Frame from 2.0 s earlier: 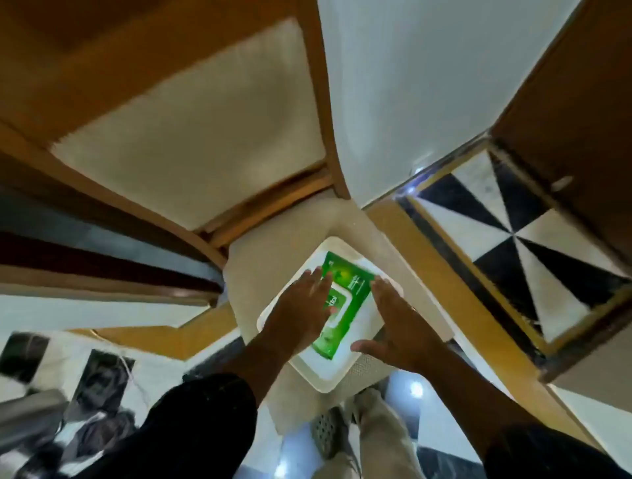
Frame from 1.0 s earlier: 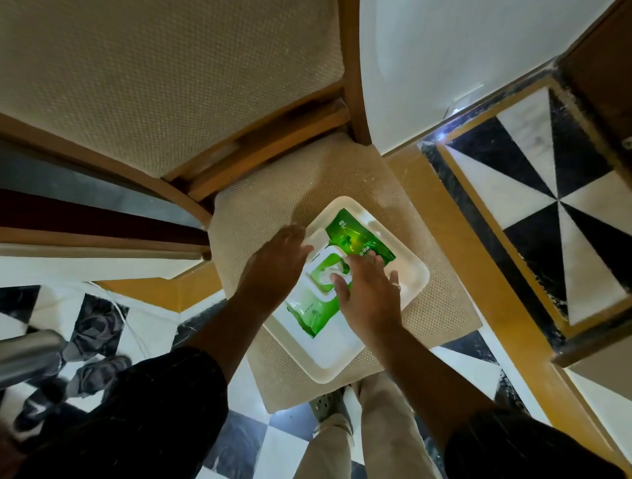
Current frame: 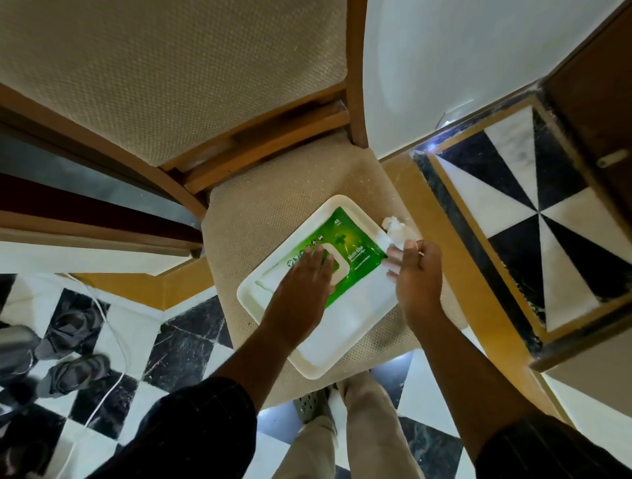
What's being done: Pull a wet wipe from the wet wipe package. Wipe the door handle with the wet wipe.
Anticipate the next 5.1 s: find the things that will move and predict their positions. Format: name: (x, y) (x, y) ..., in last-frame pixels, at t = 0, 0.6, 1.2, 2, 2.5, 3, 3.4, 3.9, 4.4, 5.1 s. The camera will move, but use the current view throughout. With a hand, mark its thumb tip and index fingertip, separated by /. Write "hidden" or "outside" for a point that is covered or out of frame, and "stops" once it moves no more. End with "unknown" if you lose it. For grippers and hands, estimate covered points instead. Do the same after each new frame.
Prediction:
green wet wipe package: (319, 265) (324, 299) (324, 299) hidden hidden hidden hidden hidden hidden hidden
white wet wipe: (399, 233) (449, 294) hidden hidden hidden hidden hidden hidden hidden hidden
left hand: (327, 284)/(325, 255) (404, 256)/(419, 278) unknown
right hand: (410, 241)/(407, 245) (477, 347)/(468, 364) unknown

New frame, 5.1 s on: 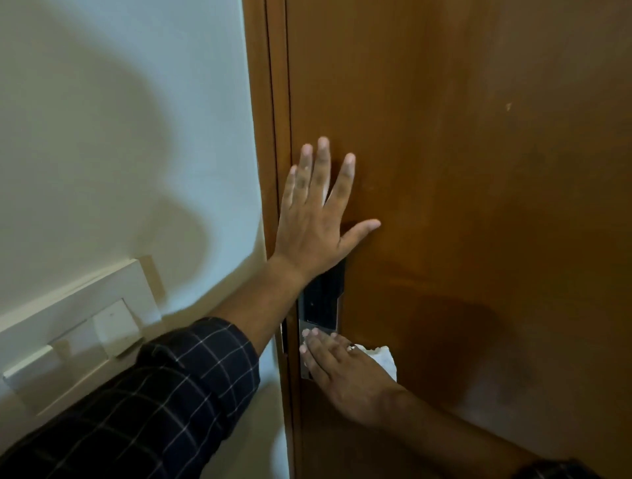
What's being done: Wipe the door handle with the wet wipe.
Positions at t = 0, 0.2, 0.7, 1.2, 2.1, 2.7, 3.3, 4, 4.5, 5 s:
white wet wipe: (376, 362) (364, 358) (381, 356) (373, 364) (372, 380) (368, 378) (361, 386) (366, 365) (350, 355) (377, 361)
right hand: (330, 378)/(309, 342) (306, 355)/(287, 329) (334, 375)/(320, 350) (313, 365)/(302, 334) (307, 349)/(318, 354) (298, 340)/(313, 351) (362, 382)/(359, 372) (339, 381)/(325, 346) (300, 355)/(292, 324) (383, 371)/(373, 361)

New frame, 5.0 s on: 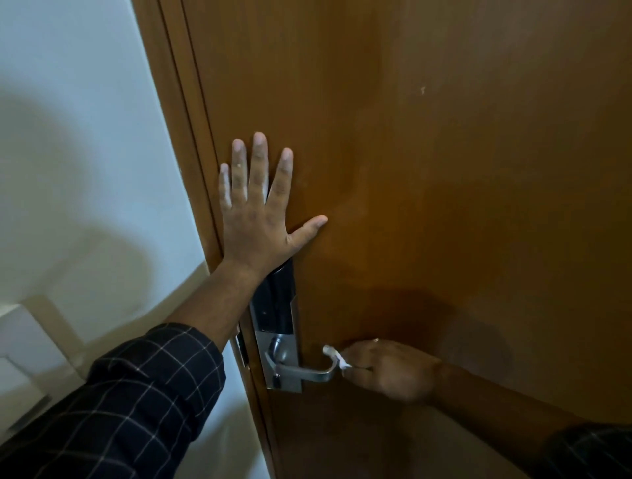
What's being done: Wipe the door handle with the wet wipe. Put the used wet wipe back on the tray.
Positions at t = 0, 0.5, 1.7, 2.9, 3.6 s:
white wet wipe: (338, 358) (320, 391) outside hidden hidden
left hand: (321, 208)/(283, 145) (319, 211)/(280, 151) outside unknown
right hand: (344, 367)/(334, 359) (335, 405)/(302, 368) outside unknown

